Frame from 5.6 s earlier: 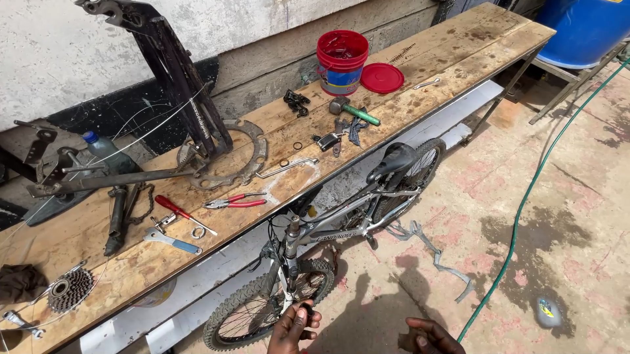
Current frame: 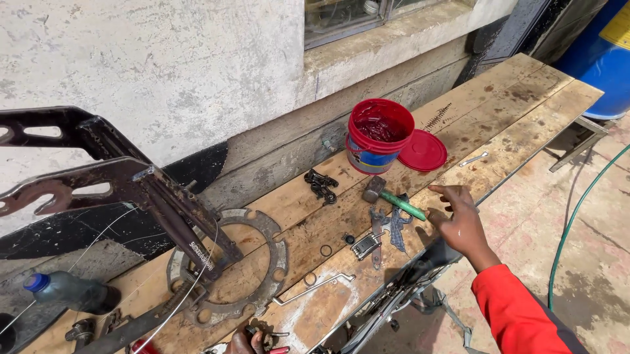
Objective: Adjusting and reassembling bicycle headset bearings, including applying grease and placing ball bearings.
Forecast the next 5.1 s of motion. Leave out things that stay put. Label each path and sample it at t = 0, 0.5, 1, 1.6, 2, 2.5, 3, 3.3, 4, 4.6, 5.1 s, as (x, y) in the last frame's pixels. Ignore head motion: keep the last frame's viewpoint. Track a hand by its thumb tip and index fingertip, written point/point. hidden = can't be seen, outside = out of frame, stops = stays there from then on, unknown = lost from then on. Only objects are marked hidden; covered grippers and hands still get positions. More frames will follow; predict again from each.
brown cloth rag: hidden hidden (260, 331) (265, 335) (262, 336) outside outside outside outside stops
right hand: (427, 215)/(431, 189) (420, 148)/(413, 132) (410, 197)/(403, 184) outside/(394, 316) outside outside outside outside outside outside outside

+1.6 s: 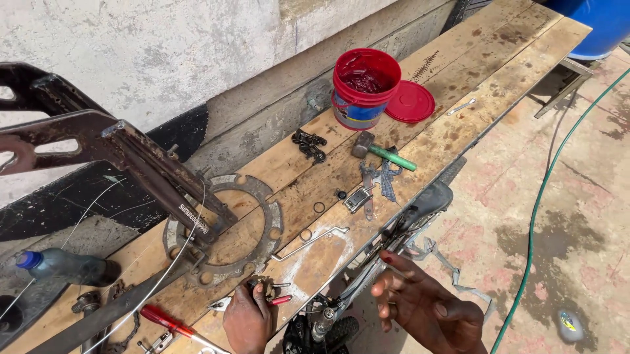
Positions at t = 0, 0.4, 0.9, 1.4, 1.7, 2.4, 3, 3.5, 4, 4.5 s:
brown cloth rag: (266, 291) (263, 292) (244, 335) (251, 350) (250, 351) outside stops
left hand: (258, 287)/(252, 292) (256, 288)/(250, 293) (232, 335)/(237, 322) (232, 342)/(244, 334) (231, 342)/(244, 333) (228, 345)/(243, 338) stops
right hand: (439, 309)/(384, 256) (389, 343)/(362, 301) outside/(332, 336) (341, 340)/(316, 321) (343, 337)/(310, 317) (332, 345)/(316, 335) outside/(332, 323) (330, 352)/(321, 346) (327, 349)/(332, 326) (329, 352)/(341, 314)

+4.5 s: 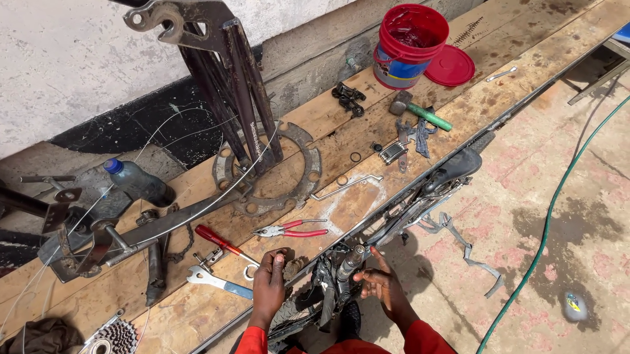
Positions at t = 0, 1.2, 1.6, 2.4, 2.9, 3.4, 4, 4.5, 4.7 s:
brown cloth rag: (293, 266) (291, 266) (291, 267) (336, 275) (341, 283) (351, 289) (357, 289) (349, 304) (348, 307)
small black headset ring: hidden hidden hidden (320, 259) (334, 260) (345, 275) (331, 273) (330, 278) (330, 280)
left hand: (280, 254)/(289, 255) (279, 254)/(289, 255) (277, 255)/(290, 255) (319, 258)/(331, 254) (335, 262)/(341, 255) (348, 278)/(350, 264) (328, 274)/(336, 260) (343, 293)/(343, 281) (342, 296)/(344, 285)
right hand: (363, 273)/(372, 249) (374, 280)/(362, 258) unknown

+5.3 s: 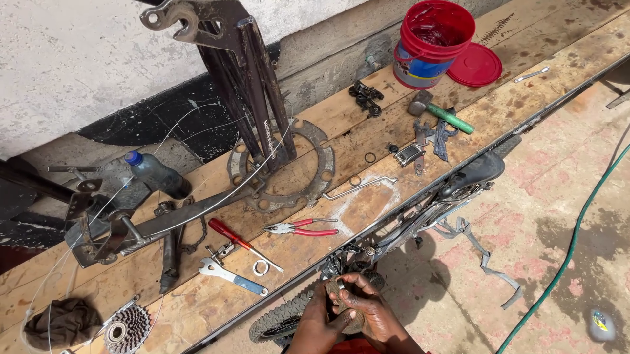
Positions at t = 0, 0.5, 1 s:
brown cloth rag: (346, 310) (341, 304) (289, 278)
small black headset ring: (336, 287) (338, 286) (374, 251)
left hand: (355, 311)/(335, 282) (333, 299)/(327, 297) (281, 283)/(282, 283)
right hand: (342, 291)/(341, 282) (346, 286)/(344, 281) (371, 260)/(376, 248)

